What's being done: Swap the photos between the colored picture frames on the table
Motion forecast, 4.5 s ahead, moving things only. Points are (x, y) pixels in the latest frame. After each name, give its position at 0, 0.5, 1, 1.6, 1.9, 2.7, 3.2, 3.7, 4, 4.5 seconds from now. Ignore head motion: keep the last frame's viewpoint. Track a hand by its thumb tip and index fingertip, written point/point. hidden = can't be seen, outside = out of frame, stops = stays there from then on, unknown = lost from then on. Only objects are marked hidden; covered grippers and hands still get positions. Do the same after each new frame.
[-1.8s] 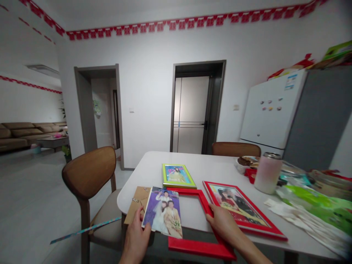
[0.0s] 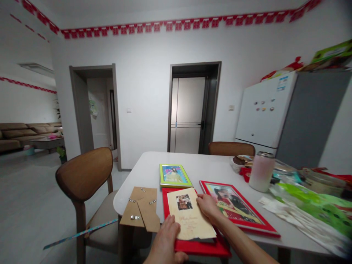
brown backing board with stand: (141, 208) (141, 208) (148, 204) (193, 217) (191, 215) (190, 217) (189, 215) (187, 215) stops
left hand: (183, 263)/(179, 226) (173, 263)/(176, 226) (134, 218)/(143, 206) (195, 244)/(202, 233) (191, 242)/(197, 238) (192, 258)/(185, 225) (192, 254)/(187, 227) (189, 258)/(186, 232) (190, 259)/(186, 231) (189, 258)/(185, 227)
right hand: (198, 201)/(190, 201) (194, 201)/(196, 202) (155, 217)/(156, 200) (212, 238)/(206, 225) (207, 237)/(201, 226) (200, 216)/(198, 218) (195, 243)/(187, 240) (177, 213)/(172, 215) (179, 214)/(173, 217) (178, 213)/(170, 210)

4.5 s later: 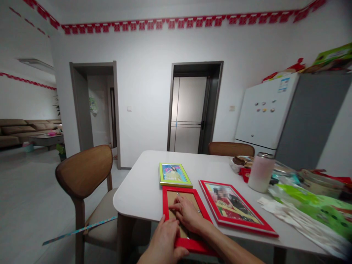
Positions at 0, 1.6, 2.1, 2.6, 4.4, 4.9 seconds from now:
red picture frame: (187, 219) (229, 189) (230, 200) (233, 201) stops
purple wedding photo with cream back: hidden (229, 188) (230, 199) stops
lime green picture frame: (174, 175) (174, 175) (174, 175) (174, 173) (152, 204) (179, 221)
brown backing board with stand: hidden hidden hidden hidden (152, 203) (179, 220)
left hand: (188, 255)/(184, 225) (217, 199)/(204, 183) (209, 219)/(207, 203) (170, 201)/(167, 190) (141, 212)/(138, 207) unknown
right hand: (177, 211)/(170, 208) (245, 196)/(243, 192) (249, 200)/(248, 193) (181, 189)/(177, 181) (152, 229)/(155, 204) (198, 250)/(185, 223)

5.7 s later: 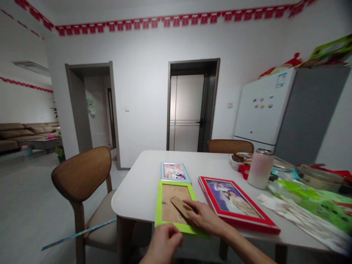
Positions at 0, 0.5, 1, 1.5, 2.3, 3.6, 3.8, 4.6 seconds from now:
lime green picture frame: (179, 207) (181, 207) (180, 205) (180, 206) (180, 205) (186, 212) (186, 212) hidden
brown backing board with stand: (178, 205) (180, 206) (179, 204) (180, 204) (180, 203) (175, 196) (165, 194) (140, 202)
left hand: (182, 232)/(183, 237) (173, 219)/(176, 218) (182, 219)/(185, 210) (177, 219)/(180, 213) (162, 218)/(162, 203) (165, 202)/(165, 199) (148, 194)/(152, 196) (137, 204)/(135, 192)
right hand: (189, 210)/(181, 201) (192, 202)/(188, 200) (190, 196)/(188, 197) (189, 216)/(184, 208) (168, 197)/(168, 200) (178, 196)/(176, 197) (177, 191)/(176, 186) unknown

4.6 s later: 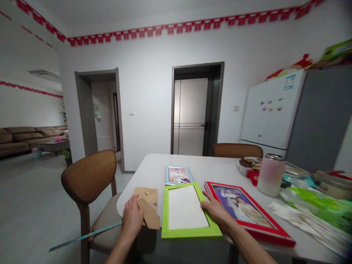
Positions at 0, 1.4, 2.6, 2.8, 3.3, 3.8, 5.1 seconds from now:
blue photo of woman with white back: hidden (160, 209) (191, 211) (188, 211) (190, 211) (184, 211) (190, 207)
brown backing board with stand: (146, 206) (141, 206) (141, 206) (141, 206) (141, 206) (141, 206) (159, 202)
left hand: (142, 208)/(141, 196) (149, 224)/(152, 210) (174, 224)/(174, 208) (175, 228)/(175, 210) (177, 229)/(178, 213) (176, 230)/(176, 213) (151, 220)/(154, 209)

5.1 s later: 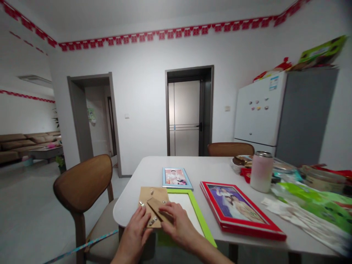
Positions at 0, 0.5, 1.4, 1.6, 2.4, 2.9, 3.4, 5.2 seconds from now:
lime green picture frame: (187, 216) (181, 215) (183, 217) (183, 218) (181, 217) (184, 220) (184, 223) (236, 203)
brown backing board with stand: (153, 207) (180, 213) (180, 215) (180, 215) (178, 214) (180, 218) (181, 220) hidden
left hand: (148, 226)/(151, 214) (177, 231)/(179, 234) (180, 247)/(176, 229) (181, 249)/(177, 228) (179, 251)/(175, 225) (176, 255)/(175, 230) (178, 263)/(176, 231) (195, 217)/(190, 203)
right hand: (164, 224)/(159, 211) (191, 228)/(185, 220) (192, 209)/(192, 215) (194, 210)/(193, 217) (173, 215)/(170, 220) (177, 203)/(173, 205) (174, 198)/(174, 199) unknown

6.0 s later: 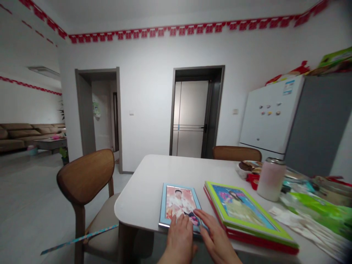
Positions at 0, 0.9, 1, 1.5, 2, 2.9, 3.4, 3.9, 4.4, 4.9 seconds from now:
light blue picture frame: (181, 206) (180, 214) (180, 216) (181, 216) (182, 217) (184, 219) (182, 215) (186, 222) (186, 222) (187, 217)
pink wedding photo with cream back: (181, 205) hidden hidden hidden hidden hidden hidden hidden (182, 217) (184, 215)
small brown backing board with stand: hidden (178, 212) (179, 213) (180, 212) (180, 214) (182, 217) (180, 213) (178, 206) (151, 192) (143, 210)
left hand: (193, 245)/(194, 221) (166, 238)/(156, 220) (167, 241)/(160, 221) (172, 246)/(173, 229) (172, 247)/(173, 231) (179, 252)/(178, 230) (177, 248)/(177, 229) (165, 212)/(161, 200) (142, 194)/(141, 194) (138, 204)/(136, 195)
right hand: (200, 228)/(192, 213) (188, 229)/(179, 221) (188, 230)/(180, 224) (179, 224)/(174, 222) (178, 207)/(175, 204) (178, 197)/(176, 198) (187, 220)/(184, 212) (184, 204)/(178, 195) (193, 200)/(191, 192) (200, 208)/(200, 197)

